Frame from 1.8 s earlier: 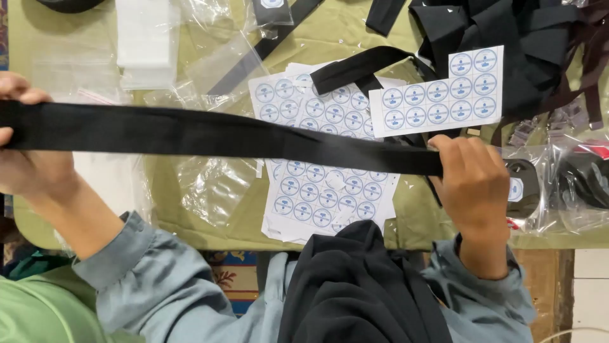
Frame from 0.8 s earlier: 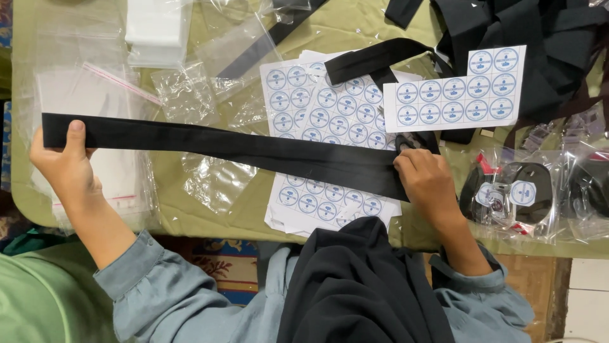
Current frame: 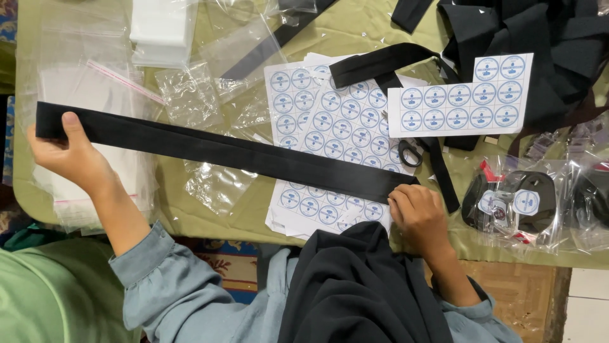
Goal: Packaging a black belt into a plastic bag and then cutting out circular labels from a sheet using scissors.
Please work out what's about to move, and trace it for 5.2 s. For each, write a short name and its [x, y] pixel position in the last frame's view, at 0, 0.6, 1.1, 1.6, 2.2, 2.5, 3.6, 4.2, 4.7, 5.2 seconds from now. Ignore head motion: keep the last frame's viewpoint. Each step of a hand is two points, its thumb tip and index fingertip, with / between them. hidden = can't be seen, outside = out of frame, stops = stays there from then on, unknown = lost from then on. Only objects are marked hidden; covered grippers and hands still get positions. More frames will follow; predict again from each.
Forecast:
black necktie-like fabric belt: [233, 154] [304, 169] [305, 169] [311, 171] [314, 171] [315, 171] [374, 196] [370, 191] [367, 192] [365, 185]
left hand: [65, 113]/[61, 120] [255, 161]/[260, 160] [223, 146]/[225, 141] [224, 151]/[200, 131] [208, 146]/[202, 136] [214, 151]/[203, 146] [370, 234]/[373, 171] [335, 214]/[345, 171] [329, 196]/[332, 170] [320, 186]/[326, 185]
right hand: [393, 197]/[393, 196] [387, 198]/[386, 192] [388, 198]/[385, 194] [385, 197]/[381, 194] [383, 196]/[380, 192] [375, 199]/[374, 195] [394, 208]/[394, 190] [407, 195]/[432, 178] [410, 193]/[413, 174] [406, 193]/[402, 193]

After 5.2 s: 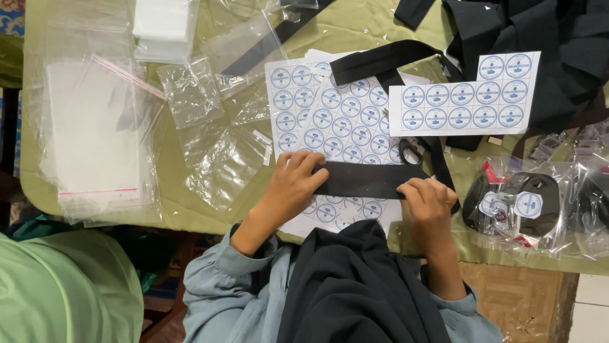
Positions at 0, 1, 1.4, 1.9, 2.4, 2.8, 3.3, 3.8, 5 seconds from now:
crinkled clear plastic bag: [226, 169] [228, 158] [215, 146] [221, 110] [204, 134] stops
long clear plastic sleeve bag: hidden hidden hidden hidden hidden [157, 29] [119, 10] [95, 37] [376, 186]
left hand: [315, 179]/[321, 179] [240, 159]/[215, 132] [220, 164]/[211, 156] [195, 146]/[175, 125] [152, 61]/[149, 33] [158, 54]/[151, 56] [125, 19]/[91, 43] [31, 30]/[37, 15] [304, 188]/[285, 184]
right hand: [403, 189]/[399, 188] [390, 196]/[403, 169] [392, 192]/[406, 168] [392, 190]/[405, 169] [394, 188]/[404, 169] [393, 188]/[404, 167] [393, 188]/[404, 166] [396, 191]/[407, 170] [477, 203]/[464, 199]

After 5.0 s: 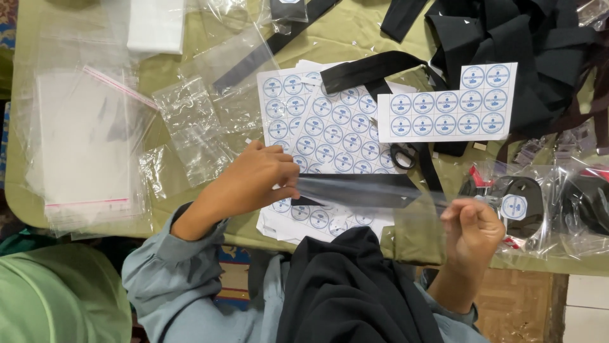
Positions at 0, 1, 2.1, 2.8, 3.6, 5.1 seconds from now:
long clear plastic sleeve bag: [371, 193] [346, 160] [371, 174] [346, 168] [346, 136] [276, 105]
left hand: [300, 197]/[282, 193] [266, 141]/[256, 133] [359, 219]/[353, 168] [305, 138]/[307, 139] [358, 180]/[361, 160] [315, 126]/[304, 123]
right hand: [468, 209]/[456, 204] [449, 173]/[438, 174] [378, 208]/[368, 194] [379, 194]/[389, 175] [386, 182]/[396, 175] [368, 192]/[398, 177]

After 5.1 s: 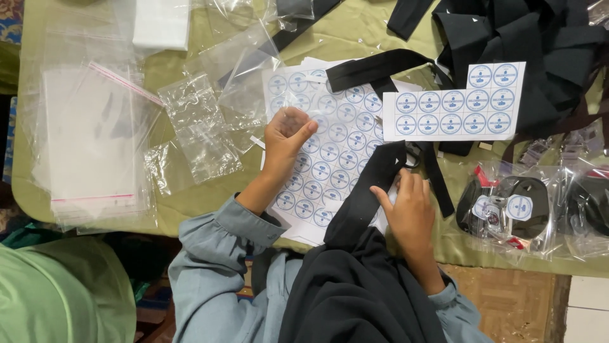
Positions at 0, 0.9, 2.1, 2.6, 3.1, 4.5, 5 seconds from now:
black necktie-like fabric belt: [364, 195] [349, 196] [402, 214] [397, 216] [396, 213] [385, 208] [380, 202]
long clear plastic sleeve bag: [281, 100] [289, 96] [278, 89] [285, 97] [285, 98] [320, 98] [323, 108]
left hand: [320, 122]/[308, 119] [306, 118]/[295, 113] [311, 121]/[302, 118] [310, 121]/[297, 126] [315, 123]/[302, 127] [332, 168]/[356, 147] [347, 170]/[354, 147]
right hand: [372, 189]/[402, 174] [353, 190]/[370, 163] [399, 208]/[384, 178] [391, 212]/[371, 187] [392, 210]/[375, 182] [381, 205]/[363, 181] [381, 202]/[391, 184]

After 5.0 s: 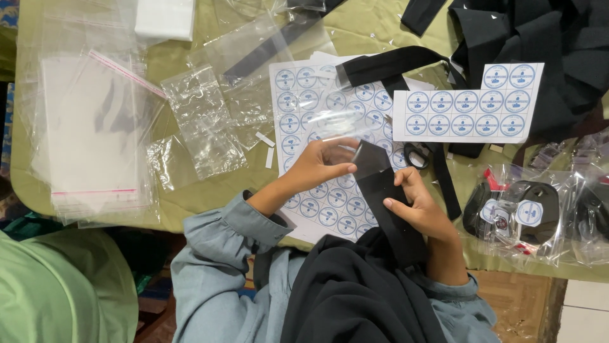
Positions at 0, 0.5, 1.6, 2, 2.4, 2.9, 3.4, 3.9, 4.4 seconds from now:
black necktie-like fabric belt: [388, 203] [356, 167] [356, 137] [352, 124] [348, 121] [337, 112] [329, 77] [322, 71] [317, 61]
long clear plastic sleeve bag: [333, 105] [329, 101] [346, 119] [348, 114] [346, 116] [337, 111] [329, 77] [322, 71] [318, 59]
partly cut sheet of round blue labels: [465, 110] [465, 110] [465, 110] [465, 110] [465, 110] [465, 110] [465, 110] [455, 111] [401, 107]
left hand: [356, 170]/[363, 146] [343, 143]/[337, 124] [368, 181]/[361, 170] [377, 198]/[359, 196] [380, 189]/[353, 204] [367, 179]/[353, 196] [334, 140]/[318, 111] [326, 131]/[311, 105] [312, 137]/[334, 107]
right hand: [388, 203]/[399, 184] [383, 213]/[383, 166] [380, 201]/[391, 151] [373, 189]/[396, 152] [373, 187]/[381, 168] [376, 186]/[380, 169] [380, 183]/[391, 154] [389, 171]/[394, 152] [372, 189]/[370, 173]

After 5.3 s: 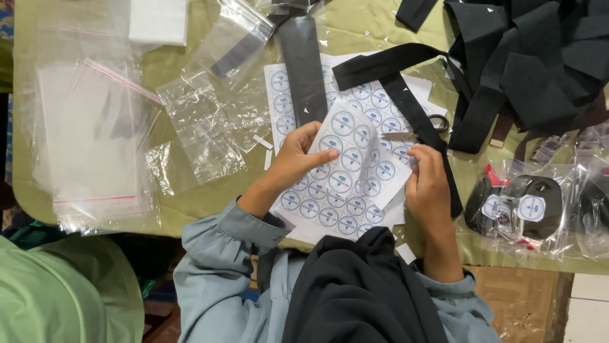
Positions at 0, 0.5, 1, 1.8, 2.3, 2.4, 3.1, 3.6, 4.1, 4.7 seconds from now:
partly cut sheet of round blue labels: [357, 152] [341, 117] [331, 111] [340, 114] [341, 115] [340, 116] [345, 123] [346, 122] [346, 121] [353, 126]
black-handled scissors: [423, 130] [418, 163] [400, 173] [401, 172] [374, 184] [376, 192] [368, 194] stops
left hand: [341, 154]/[339, 138] [322, 125]/[337, 134] [333, 140]/[339, 150] [344, 148]/[346, 164] [343, 148]/[344, 166] [344, 149]/[344, 169] [347, 156]/[345, 173] [347, 156]/[345, 171] [347, 154]/[346, 171] [352, 162]/[352, 172]
right hand: [420, 169]/[409, 154] [431, 170]/[425, 143] [418, 172]/[398, 153] [405, 179]/[403, 153] [379, 199]/[374, 169] [374, 208]/[374, 171] [363, 208]/[363, 185] stops

